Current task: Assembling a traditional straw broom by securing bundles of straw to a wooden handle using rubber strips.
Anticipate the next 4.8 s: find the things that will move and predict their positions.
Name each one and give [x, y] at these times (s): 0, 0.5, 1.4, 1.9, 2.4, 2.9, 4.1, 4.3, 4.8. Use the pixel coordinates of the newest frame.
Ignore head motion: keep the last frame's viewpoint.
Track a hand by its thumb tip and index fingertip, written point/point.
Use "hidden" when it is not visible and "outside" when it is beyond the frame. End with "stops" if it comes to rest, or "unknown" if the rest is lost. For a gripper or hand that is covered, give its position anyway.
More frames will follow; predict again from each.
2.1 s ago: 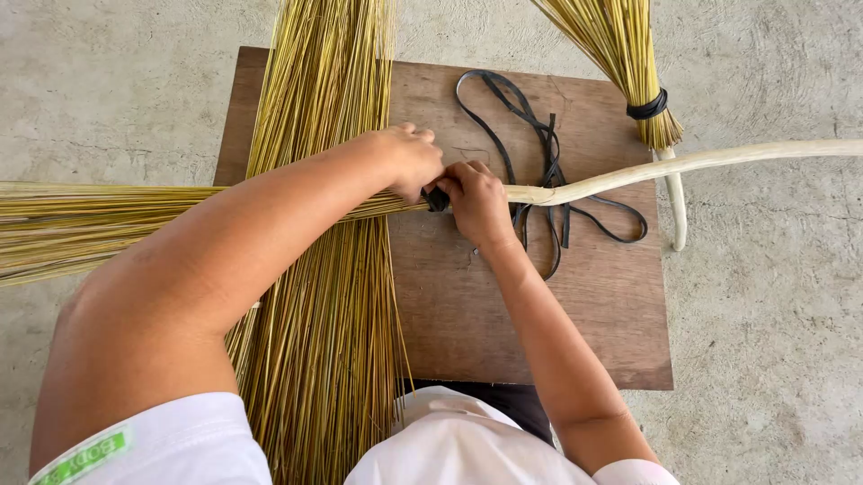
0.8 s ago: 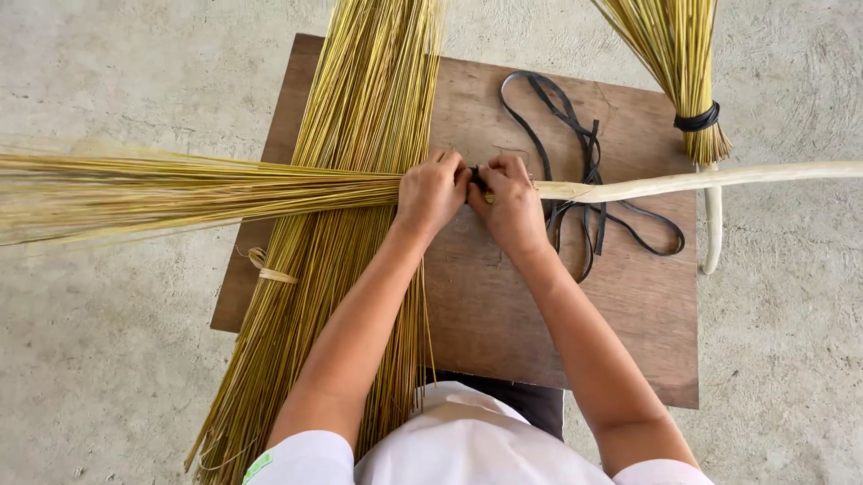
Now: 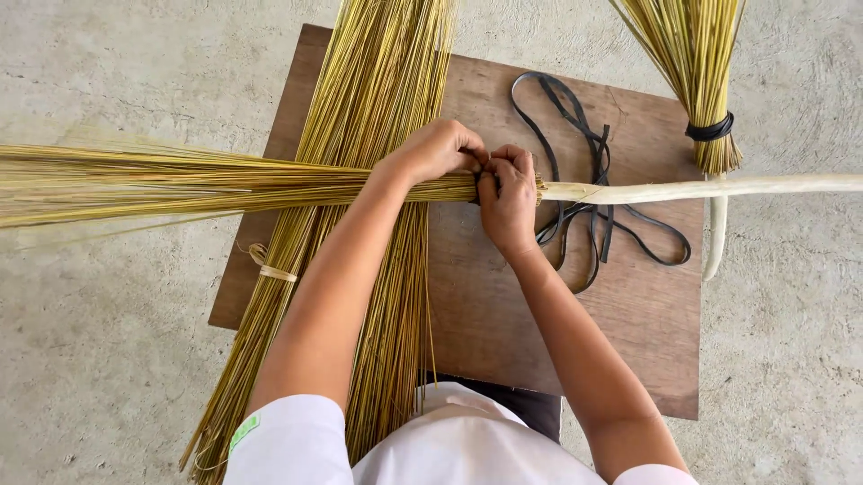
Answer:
straw broom with wooden handle: [391, 185] [387, 179] [380, 186] [384, 183] [390, 179] [389, 174] [391, 156] stops
left hand: [478, 171]/[485, 165] [471, 169]/[475, 163] [474, 185]/[480, 176] [471, 180]/[466, 170] [484, 189]/[470, 164] [467, 179]/[457, 175] [471, 165]/[467, 170] [470, 165]/[462, 165] [477, 171]/[468, 170]
right hand: [489, 175]/[487, 169] [490, 171]/[490, 166] [492, 184]/[494, 171] [491, 178]/[496, 173] [494, 183]/[488, 169] [501, 155]/[505, 150] [493, 194]/[490, 183] stops

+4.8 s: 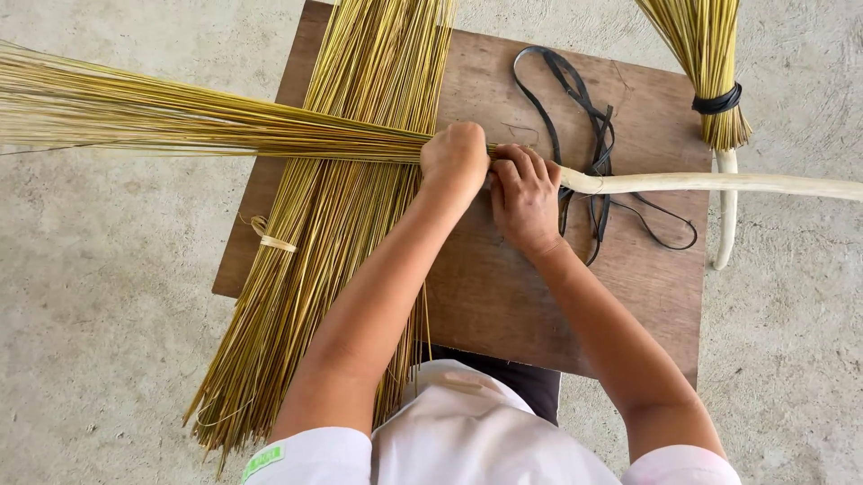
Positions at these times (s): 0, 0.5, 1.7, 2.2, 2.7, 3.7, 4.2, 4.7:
straw broom with wooden handle: [399, 145] [396, 152] [396, 158] [397, 153] [391, 124] [389, 123] [389, 134] [381, 134]
black rubber strip: [488, 159] [485, 163] [485, 172] [482, 163] [485, 143] [483, 141] [484, 146] [480, 148]
left hand: [482, 158]/[472, 157] [481, 158]/[462, 162] [477, 154]/[465, 175] [482, 159]/[471, 170] [472, 148]/[486, 130] [489, 143]/[484, 128] [481, 143]/[482, 132] [470, 144]/[476, 139]
right hand: [496, 178]/[495, 165] [495, 162]/[495, 156] [479, 171]/[486, 159] [482, 176]/[482, 164] [489, 162]/[495, 153] [486, 197]/[481, 189] [505, 124]/[505, 114] [497, 86]/[495, 82]

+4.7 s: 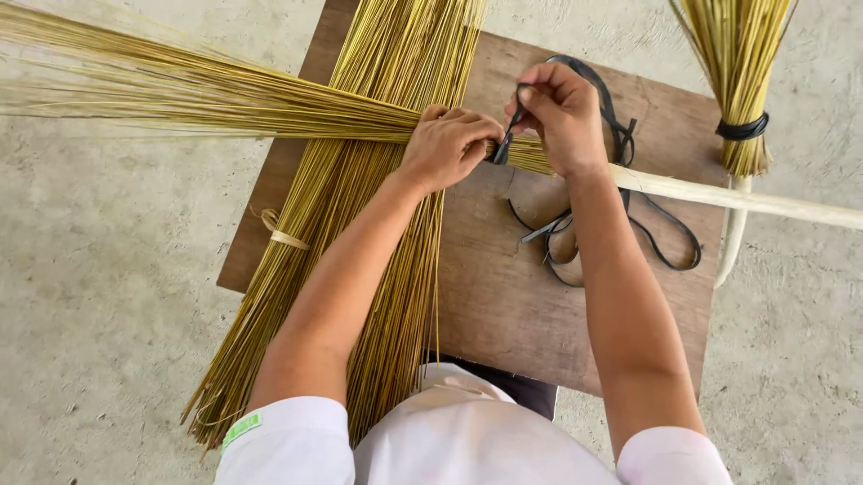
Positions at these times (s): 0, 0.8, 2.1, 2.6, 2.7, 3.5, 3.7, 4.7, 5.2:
straw broom with wooden handle: [401, 127] [404, 131] [420, 117] [421, 123] stops
left hand: [489, 143]/[496, 139] [491, 124]/[488, 120] [487, 148]/[482, 134] [489, 143]/[486, 153] [491, 136]/[488, 144] [496, 149]/[485, 145] [497, 148]/[485, 149] [502, 153]/[484, 157] [498, 152]/[484, 147]
right hand: [526, 87]/[523, 83] [526, 99]/[521, 94] [519, 145]/[522, 137] [523, 159]/[525, 151] [524, 158]/[525, 150] [523, 156]/[526, 150] [523, 157]/[525, 150] [515, 151]/[516, 144] [501, 154]/[504, 140]

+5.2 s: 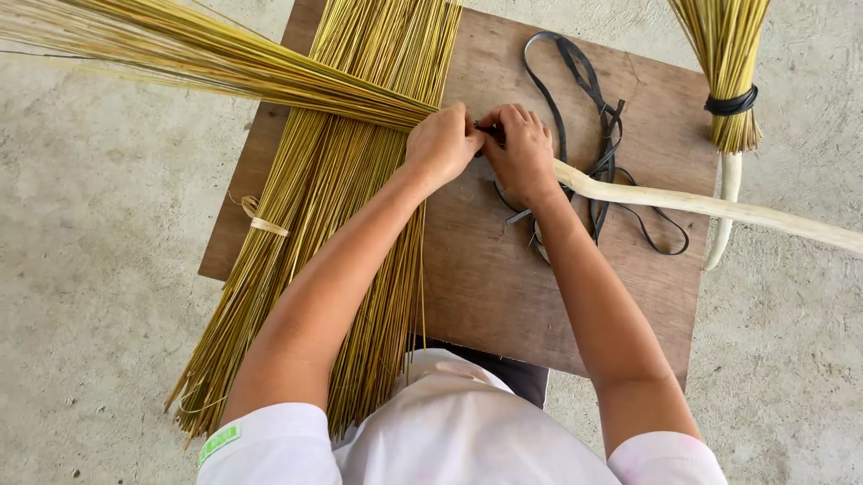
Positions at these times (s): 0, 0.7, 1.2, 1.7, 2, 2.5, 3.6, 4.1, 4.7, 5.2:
left hand: [480, 136]/[466, 132] [473, 148]/[464, 141] [475, 143]/[467, 125] [477, 154]/[466, 128] [473, 150]/[459, 131] [476, 149]/[463, 143] [485, 161]/[480, 158] [473, 148]/[475, 136] [477, 149]/[476, 145] [479, 150]/[464, 142]
right hand: [482, 138]/[486, 124] [478, 134]/[477, 121] [477, 137]/[476, 124] [477, 145]/[478, 127] [478, 146]/[490, 133] [486, 150]/[484, 136] [482, 141]/[476, 120] [487, 151]/[483, 142] stops

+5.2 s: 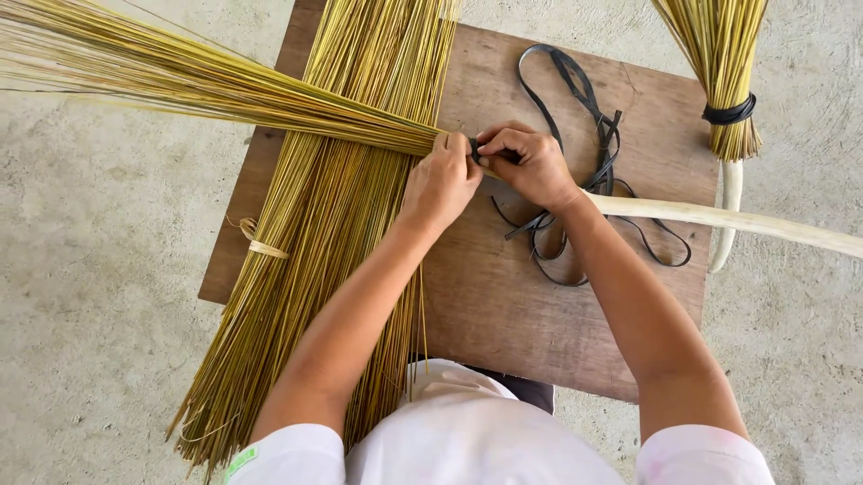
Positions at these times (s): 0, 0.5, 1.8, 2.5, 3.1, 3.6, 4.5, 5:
straw broom with wooden handle: [398, 133] [400, 136] [398, 133] [396, 130] [392, 134] [397, 130] [385, 79] [377, 79]
black rubber strip: [477, 151] [478, 159] [485, 157] [475, 155] [474, 157] [478, 157] [446, 111] [443, 108]
left hand: [475, 159]/[460, 152] [474, 163]/[466, 154] [482, 162]/[468, 153] [468, 166]/[467, 149] [435, 106]/[426, 108] [450, 125]/[444, 119] [433, 89]/[431, 81] [427, 64]/[433, 71]
right hand: [485, 161]/[484, 151] [490, 159]/[478, 143] [493, 159]/[477, 143] [491, 155]/[477, 136] [469, 184]/[482, 132] [497, 189]/[511, 144] [525, 188]/[504, 135] [472, 160]/[467, 124]

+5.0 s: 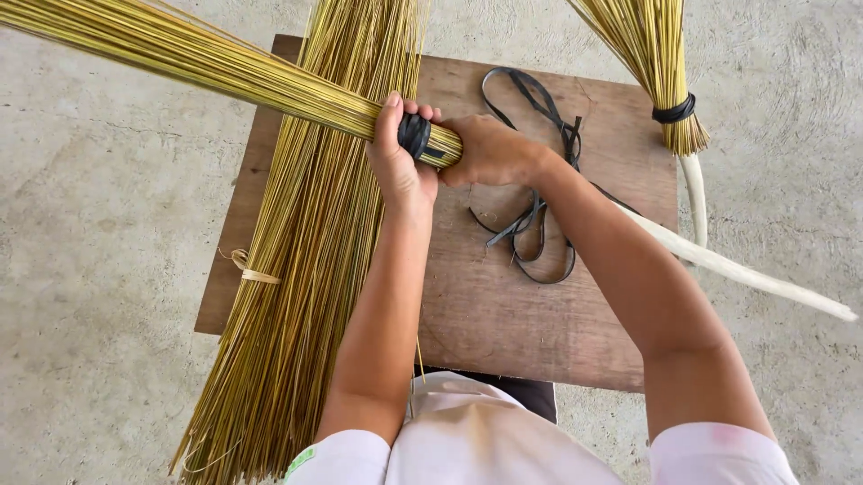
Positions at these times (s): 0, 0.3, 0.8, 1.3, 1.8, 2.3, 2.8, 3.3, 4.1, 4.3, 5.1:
straw broom with wooden handle: [351, 115] [363, 124] [374, 109] [369, 103] [359, 126] [352, 109] [367, 143] [364, 106] [351, 108] [361, 117] [348, 128]
black rubber strip: [414, 135] [432, 142] [436, 131] [433, 130] [427, 150] [415, 138] [444, 166] [433, 134] [428, 136] [434, 146] [418, 152]
left hand: [394, 97]/[401, 102] [450, 161]/[439, 98] [445, 113]/[429, 97] [409, 139]/[422, 75] [359, 117]/[347, 97] [351, 83]/[355, 84] [345, 192]/[350, 103] [376, 85]/[365, 71] [362, 70]/[350, 67] [348, 131]/[357, 71] [379, 157]/[381, 47]
right hand: [448, 179]/[440, 146] [465, 194]/[458, 182] [465, 180]/[466, 171] [463, 180]/[444, 130] [443, 200]/[438, 171] [417, 163]/[433, 118] [453, 205]/[429, 151] [437, 171]/[444, 131] [466, 221]/[458, 149] [465, 208]/[452, 164] [467, 204]/[457, 189]

